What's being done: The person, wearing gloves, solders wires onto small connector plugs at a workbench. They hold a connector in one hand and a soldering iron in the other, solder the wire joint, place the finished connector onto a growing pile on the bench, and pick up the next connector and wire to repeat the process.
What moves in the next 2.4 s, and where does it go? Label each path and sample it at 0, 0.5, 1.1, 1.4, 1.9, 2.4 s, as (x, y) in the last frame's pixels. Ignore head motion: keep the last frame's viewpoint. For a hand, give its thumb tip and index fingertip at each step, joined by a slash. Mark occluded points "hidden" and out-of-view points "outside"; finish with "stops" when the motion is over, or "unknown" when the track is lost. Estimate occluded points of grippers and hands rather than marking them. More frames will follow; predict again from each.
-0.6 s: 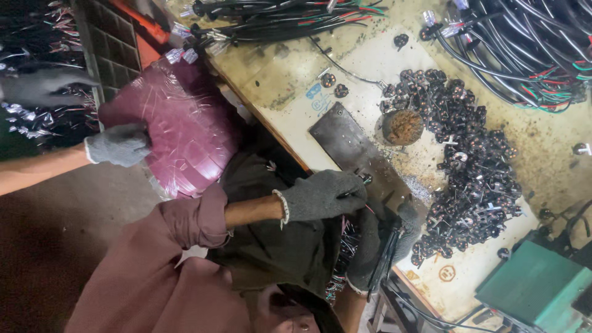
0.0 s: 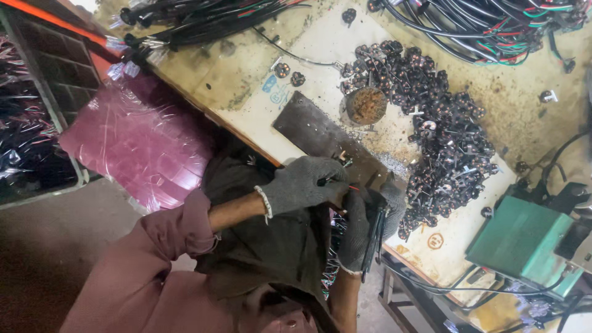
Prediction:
soldering iron with dark blue handle: (375, 231) (370, 230) (372, 225) (357, 216) (358, 222) (359, 221)
black cable with red and green wire ends: (336, 176) (333, 179) (365, 111) (332, 180) (351, 181) (347, 178)
left hand: (342, 188)/(341, 180) (338, 189)/(340, 182) (367, 114)/(367, 111) (327, 195)/(331, 192) (341, 188)/(351, 182) (343, 181)/(349, 175)
right hand: (354, 196)/(359, 191) (347, 199)/(367, 195) (361, 195)/(368, 190) (339, 200)/(355, 189) (348, 197)/(363, 186) (341, 195)/(362, 182)

